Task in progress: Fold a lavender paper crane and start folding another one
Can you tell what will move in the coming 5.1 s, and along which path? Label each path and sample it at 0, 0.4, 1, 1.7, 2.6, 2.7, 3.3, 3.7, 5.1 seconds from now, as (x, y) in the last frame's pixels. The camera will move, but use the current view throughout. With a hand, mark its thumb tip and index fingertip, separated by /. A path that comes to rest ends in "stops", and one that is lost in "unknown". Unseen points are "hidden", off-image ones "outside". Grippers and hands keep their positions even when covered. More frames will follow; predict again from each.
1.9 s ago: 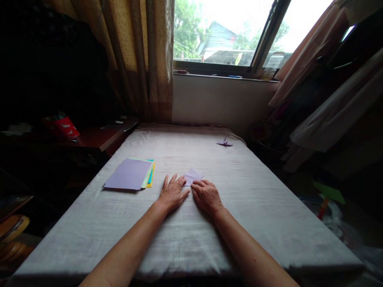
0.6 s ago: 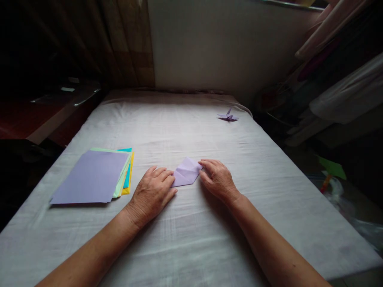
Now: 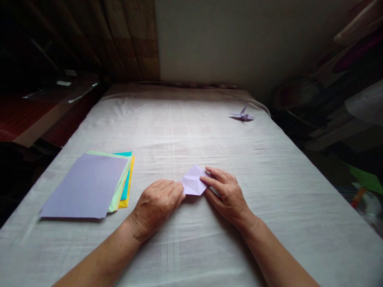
partly folded lavender paper: (193, 182) (192, 183) (190, 204) (183, 199) (185, 188) (185, 187) (186, 183) stops
left hand: (183, 194)/(182, 190) (174, 189)/(176, 183) (170, 183)/(164, 157) (176, 183)/(175, 157) (179, 210)/(181, 205) (177, 207)/(179, 205) (186, 217)/(195, 206) (191, 222)/(195, 201) (191, 221)/(196, 201)
right hand: (207, 186)/(200, 178) (209, 188)/(201, 186) (205, 196)/(194, 187) (199, 193)/(190, 185) (196, 200)/(190, 196) (198, 198)/(193, 196) (195, 190)/(196, 195) (196, 190)/(196, 194) (198, 190)/(195, 184)

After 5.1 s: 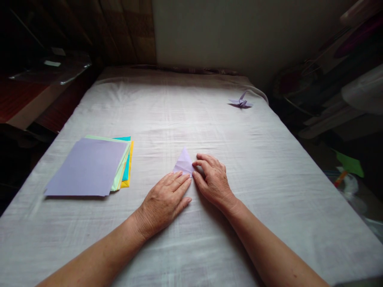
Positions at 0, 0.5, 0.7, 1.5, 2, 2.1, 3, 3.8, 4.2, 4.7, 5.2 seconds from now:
partly folded lavender paper: (184, 166) (184, 165) (184, 166) (181, 170) (182, 168) (181, 168) (191, 174) (190, 178) (187, 178) (188, 173) (186, 177)
left hand: (189, 197)/(193, 181) (191, 197)/(192, 179) (185, 198)/(187, 181) (161, 203)/(165, 190) (180, 177)/(177, 159) (180, 177)/(178, 159) (186, 176)/(190, 167) (187, 181)/(187, 170) (187, 179)/(188, 170) (177, 178)/(180, 164) (176, 176)/(182, 167)
right hand: (196, 172)/(192, 166) (194, 171)/(192, 166) (194, 172)/(192, 166) (193, 172)/(192, 166) (192, 172)/(193, 173) (192, 173)/(193, 173) (193, 172)/(189, 173) (190, 176)/(189, 178) (190, 177)/(187, 176) (195, 175)/(195, 183) (192, 175)/(192, 180)

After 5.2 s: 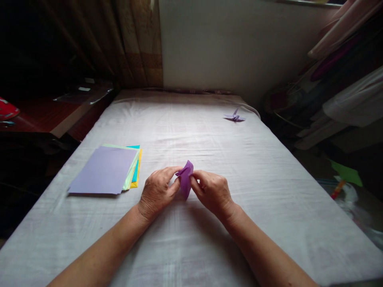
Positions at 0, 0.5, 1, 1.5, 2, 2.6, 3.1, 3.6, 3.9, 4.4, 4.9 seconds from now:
partly folded lavender paper: (186, 179) (192, 180) (191, 179) (191, 186) (194, 188) (193, 187) (190, 190) stops
left hand: (178, 177)/(183, 170) (185, 182)/(188, 178) (184, 181)/(186, 177) (180, 182)/(185, 172) (183, 185)/(193, 176) (182, 181)/(188, 175) (176, 189)/(186, 184) (187, 208)/(193, 191) stops
right hand: (191, 176)/(191, 181) (194, 183)/(196, 174) (196, 178)/(197, 169) (202, 184)/(193, 172) (206, 186)/(195, 175) (205, 184)/(196, 175) (201, 193)/(191, 180) (198, 201)/(192, 182) (196, 194)/(193, 177) (194, 182)/(191, 172) (199, 193)/(195, 179)

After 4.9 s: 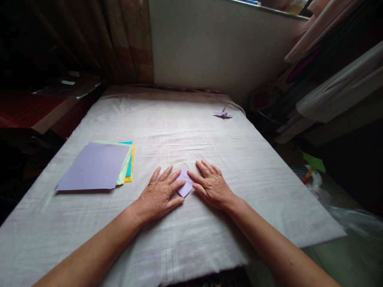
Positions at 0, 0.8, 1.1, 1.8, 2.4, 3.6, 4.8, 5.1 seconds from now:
partly folded lavender paper: (185, 183) (184, 182) (184, 182) (173, 165) (169, 167) stops
left hand: (182, 199)/(185, 184) (179, 181)/(181, 173) (181, 171)/(183, 164) (164, 165)/(163, 153) (163, 180)/(166, 168) (164, 185)/(171, 174) (162, 185)/(171, 174) (167, 180)/(164, 164)
right hand: (192, 185)/(188, 172) (192, 183)/(192, 177) (193, 183)/(191, 179) (172, 152)/(169, 149) (166, 159)/(161, 156) (171, 186)/(167, 169) (185, 168)/(182, 162) (184, 168)/(181, 165)

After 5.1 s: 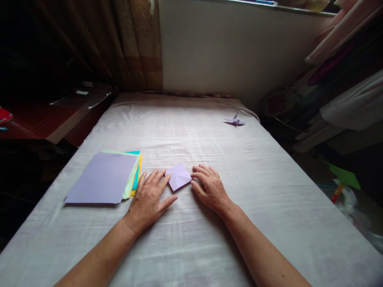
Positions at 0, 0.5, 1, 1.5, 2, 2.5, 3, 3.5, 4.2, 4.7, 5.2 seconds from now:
left hand: (175, 195)/(171, 176) (173, 189)/(176, 173) (170, 185)/(165, 167) (173, 191)/(169, 170) (176, 192)/(174, 177) (173, 192)/(174, 178) (173, 189)/(174, 180) (175, 186)/(175, 187) (175, 183)/(173, 186) (173, 182)/(170, 186) (173, 183)/(170, 183)
right hand: (193, 181)/(190, 178) (193, 184)/(190, 184) (190, 185)/(188, 183) (189, 186)/(186, 182) (185, 190)/(181, 181) (183, 188)/(180, 180) (182, 187)/(178, 184) (185, 186)/(184, 183) (189, 180)/(189, 182) stops

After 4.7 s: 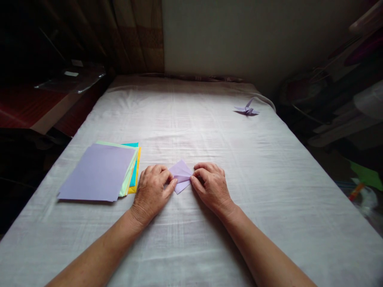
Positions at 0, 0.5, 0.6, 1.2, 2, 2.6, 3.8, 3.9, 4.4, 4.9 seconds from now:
partly folded lavender paper: (181, 176) (181, 176) (181, 176) (181, 175) (181, 175) (181, 176) (180, 179) (180, 179) (184, 185) (184, 187)
left hand: (175, 179)/(171, 182) (175, 179)/(171, 180) (174, 179)/(172, 179) (179, 180)/(173, 180) (172, 180)/(171, 181) (170, 181)/(171, 182) (172, 179)/(173, 179) (171, 178)/(173, 177) (182, 194)/(182, 185) (180, 198)/(182, 187)
right hand: (193, 175)/(193, 179) (193, 175)/(194, 179) (193, 175)/(194, 179) (186, 178)/(192, 177) (195, 175)/(191, 175) (196, 175)/(191, 175) (187, 166)/(181, 166) (190, 168)/(185, 168) (203, 185)/(192, 182) (198, 184)/(191, 183)

